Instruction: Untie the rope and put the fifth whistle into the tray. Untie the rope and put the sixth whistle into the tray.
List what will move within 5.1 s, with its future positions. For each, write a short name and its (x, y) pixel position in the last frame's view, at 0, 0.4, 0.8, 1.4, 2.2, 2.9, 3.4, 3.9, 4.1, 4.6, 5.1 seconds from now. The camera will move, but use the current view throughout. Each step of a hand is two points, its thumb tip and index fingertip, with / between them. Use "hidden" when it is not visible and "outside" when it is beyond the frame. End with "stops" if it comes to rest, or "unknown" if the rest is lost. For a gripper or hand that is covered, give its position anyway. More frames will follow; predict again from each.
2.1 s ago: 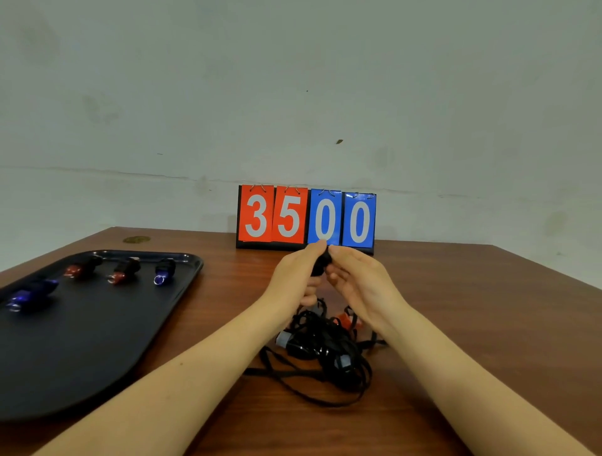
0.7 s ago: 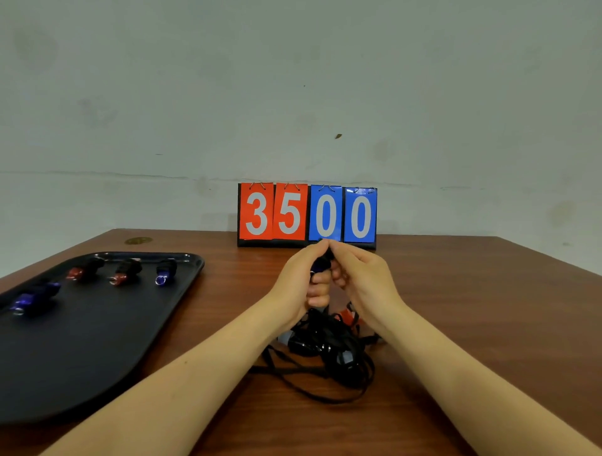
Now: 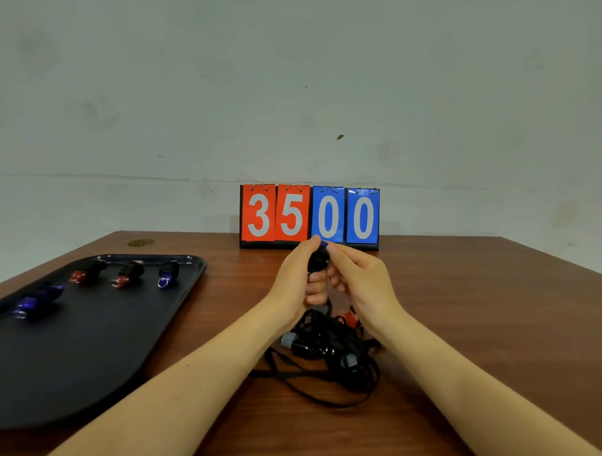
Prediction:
blue whistle wrapped in black cord: (318, 260) (320, 260) (315, 261) (340, 271) (139, 298) (90, 298) stops
tangled bunch of black whistles and cords: (329, 350) (329, 350) (329, 350) (329, 350) (329, 350) (329, 350) (329, 350) (329, 350) (283, 344) (310, 315) (326, 293)
left hand: (319, 237)/(330, 268) (318, 238)/(337, 259) (313, 229)/(344, 250) (309, 249)/(309, 243) outside/(15, 282) outside outside (131, 292)/(151, 292) (225, 354)/(238, 344) (281, 296)/(283, 295) (308, 251)/(313, 256)
right hand: (329, 247)/(320, 259) (329, 246)/(315, 258) (319, 256)/(318, 248) (334, 253)/(335, 250) (126, 281)/(145, 275) (84, 285)/(92, 306) (90, 304)/(112, 293) (220, 298)/(212, 271) (272, 364)/(268, 334) (331, 308)/(340, 315) (324, 260)/(325, 238)

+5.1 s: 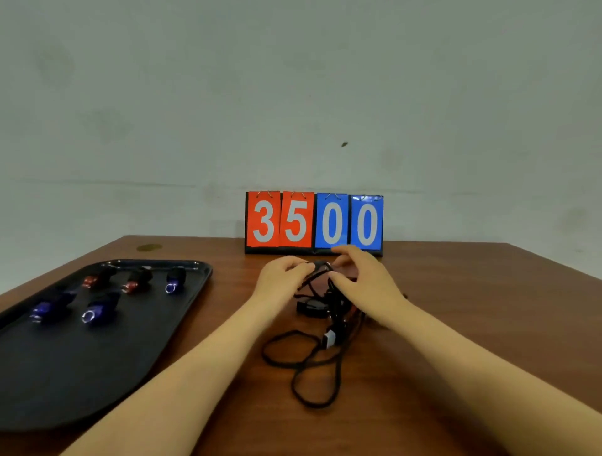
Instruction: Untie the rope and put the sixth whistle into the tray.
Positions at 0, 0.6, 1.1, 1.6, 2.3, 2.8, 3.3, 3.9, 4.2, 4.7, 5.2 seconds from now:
red whistle with black cord: hidden (347, 316) (361, 299) (360, 307) (359, 318) (349, 324) (368, 318) (313, 314) (311, 321) (339, 315) (325, 328)
tangled bunch of black whistles and cords: (329, 301) (335, 297) (346, 290) (338, 313) (353, 317) (345, 319) (347, 317) (331, 287) (339, 297) (357, 296) (356, 303)
left hand: (311, 261)/(316, 266) (271, 242)/(279, 239) (253, 227)/(265, 222) (259, 221)/(269, 218) (252, 267)/(252, 261) (316, 276)/(325, 288) (319, 286)/(320, 290) (271, 249)/(281, 260) (288, 251)/(298, 264) (314, 267)/(318, 239) (300, 255)/(305, 273)
right hand: (327, 270)/(328, 248) (340, 258)/(342, 283) (374, 269)/(378, 251) (313, 288)/(322, 301) (339, 271)/(339, 279) (330, 287)/(327, 278) (336, 288)/(343, 290) (390, 255)/(395, 259) (362, 273)/(366, 247) (348, 253)/(340, 260) (349, 256)/(341, 264)

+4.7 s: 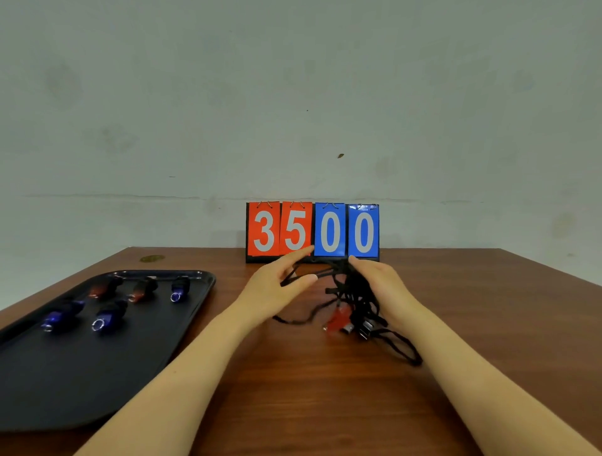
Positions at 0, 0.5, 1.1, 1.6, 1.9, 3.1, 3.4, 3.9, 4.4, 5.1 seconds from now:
red whistle with black cord: (339, 318) (326, 331) (327, 320) (330, 321) (327, 321) (308, 322) (289, 321) (320, 325) (324, 344) (322, 347)
tangled bunch of black whistles and cords: (356, 301) (356, 307) (364, 297) (357, 295) (354, 296) (325, 305) (292, 288) (301, 300) (315, 310) (329, 306)
left hand: (314, 272)/(317, 245) (301, 260)/(305, 278) (229, 241)/(244, 245) (326, 267)/(326, 272) (326, 268)/(322, 296) (272, 241)/(286, 251) (235, 236)/(252, 237) (270, 235)/(288, 238) (277, 232)/(295, 236) (255, 247)/(259, 260)
right hand: (346, 258)/(338, 265) (347, 261)/(339, 269) (380, 255)/(366, 254) (362, 252)/(346, 251) (361, 250)/(347, 253) (329, 276)/(324, 275) (336, 289)/(329, 287) (321, 271)/(320, 260) (321, 283)/(317, 269) (326, 270)/(325, 268)

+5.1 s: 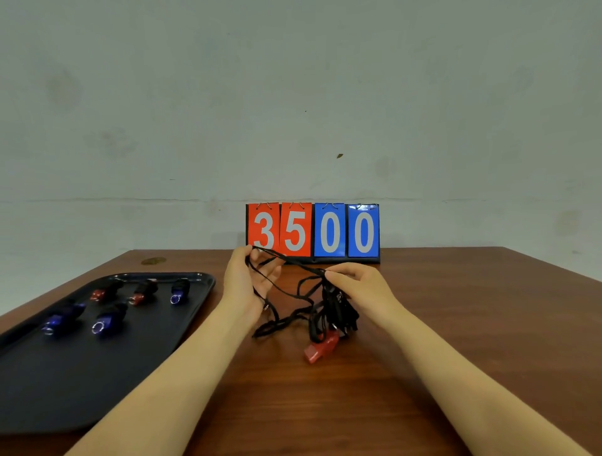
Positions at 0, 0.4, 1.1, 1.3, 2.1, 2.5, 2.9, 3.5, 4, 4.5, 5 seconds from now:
red whistle with black cord: (321, 348) (322, 344) (322, 346) (319, 320) (339, 309) (342, 311) (338, 306) (377, 283) (372, 296) (384, 282) (410, 283)
tangled bunch of black whistles and cords: (327, 307) (325, 307) (318, 304) (316, 287) (307, 306) (320, 311) (305, 310) (280, 308) (285, 303) (266, 315) (289, 290)
left hand: (253, 248)/(257, 261) (291, 259)/(291, 241) (305, 259)/(313, 271) (288, 247)/(302, 258) (265, 267)/(264, 257) (318, 302)/(323, 296) (316, 307)/(319, 296) (270, 258)/(283, 257) (282, 266)/(287, 260) (335, 289)/(343, 300) (264, 260)/(275, 261)
right hand: (325, 271)/(323, 269) (329, 269)/(332, 268) (334, 273)/(333, 275) (354, 262)/(348, 265) (355, 263)/(347, 266) (346, 287)/(340, 291) (323, 316)/(314, 293) (374, 265)/(358, 255) (360, 258)/(354, 272) (379, 248)/(375, 252) (423, 251)/(411, 255)

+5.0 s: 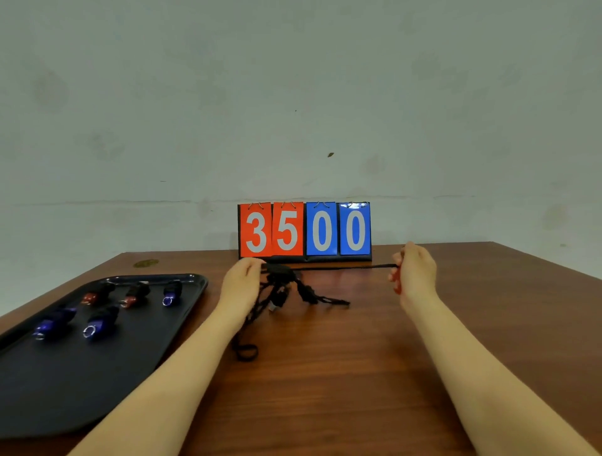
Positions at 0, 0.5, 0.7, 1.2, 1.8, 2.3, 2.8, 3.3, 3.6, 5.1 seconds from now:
red whistle with black cord: (398, 280) (384, 297) (379, 304) (377, 307) (388, 312) (384, 320) (367, 318) (290, 298) hidden (310, 267)
tangled bunch of black whistles and cords: (277, 290) (287, 310) (285, 307) (269, 303) (255, 318) (240, 310) stops
left hand: (255, 260)/(266, 261) (271, 264)/(285, 256) (276, 261)/(288, 248) (245, 257)/(258, 250) (284, 266)/(292, 262) (340, 276)/(348, 271) (334, 275)/(343, 302) (299, 255)/(313, 263) (296, 263)/(308, 276) (306, 263)/(308, 251)
right hand: (411, 248)/(400, 252) (345, 287)/(344, 290) (304, 297)/(298, 306) (401, 239)/(402, 243) (365, 243)/(355, 256) (357, 235)/(352, 239) (365, 229)/(363, 234) (391, 252)/(380, 254) (377, 275)/(387, 265) (337, 268)/(332, 284)

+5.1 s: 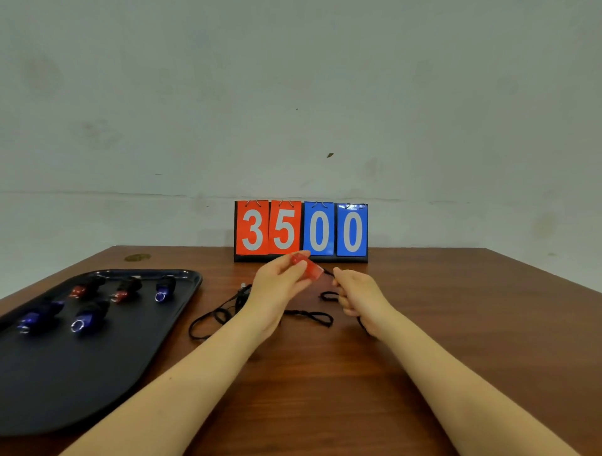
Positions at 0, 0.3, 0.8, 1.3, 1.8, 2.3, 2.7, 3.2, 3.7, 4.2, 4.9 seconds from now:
red whistle with black cord: (309, 267) (291, 266) (328, 273) (308, 274) (297, 276) (332, 285) (313, 271) (297, 273) (315, 281) (319, 269) (294, 274)
left hand: (305, 262)/(307, 250) (286, 257)/(295, 259) (324, 269)/(332, 260) (304, 268)/(307, 258) (298, 273)/(300, 259) (325, 283)/(335, 269) (305, 271)/(311, 258) (294, 271)/(295, 255) (310, 280)/(315, 264) (310, 272)/(319, 260) (293, 271)/(295, 256)
right hand: (335, 268)/(330, 284) (291, 292)/(296, 308) (334, 255)/(327, 267) (305, 291)/(297, 299) (310, 274)/(305, 289) (334, 260)/(328, 279) (314, 275)/(312, 300) (297, 296)/(290, 307) (330, 261)/(324, 281) (320, 267)/(319, 289) (298, 285)/(294, 303)

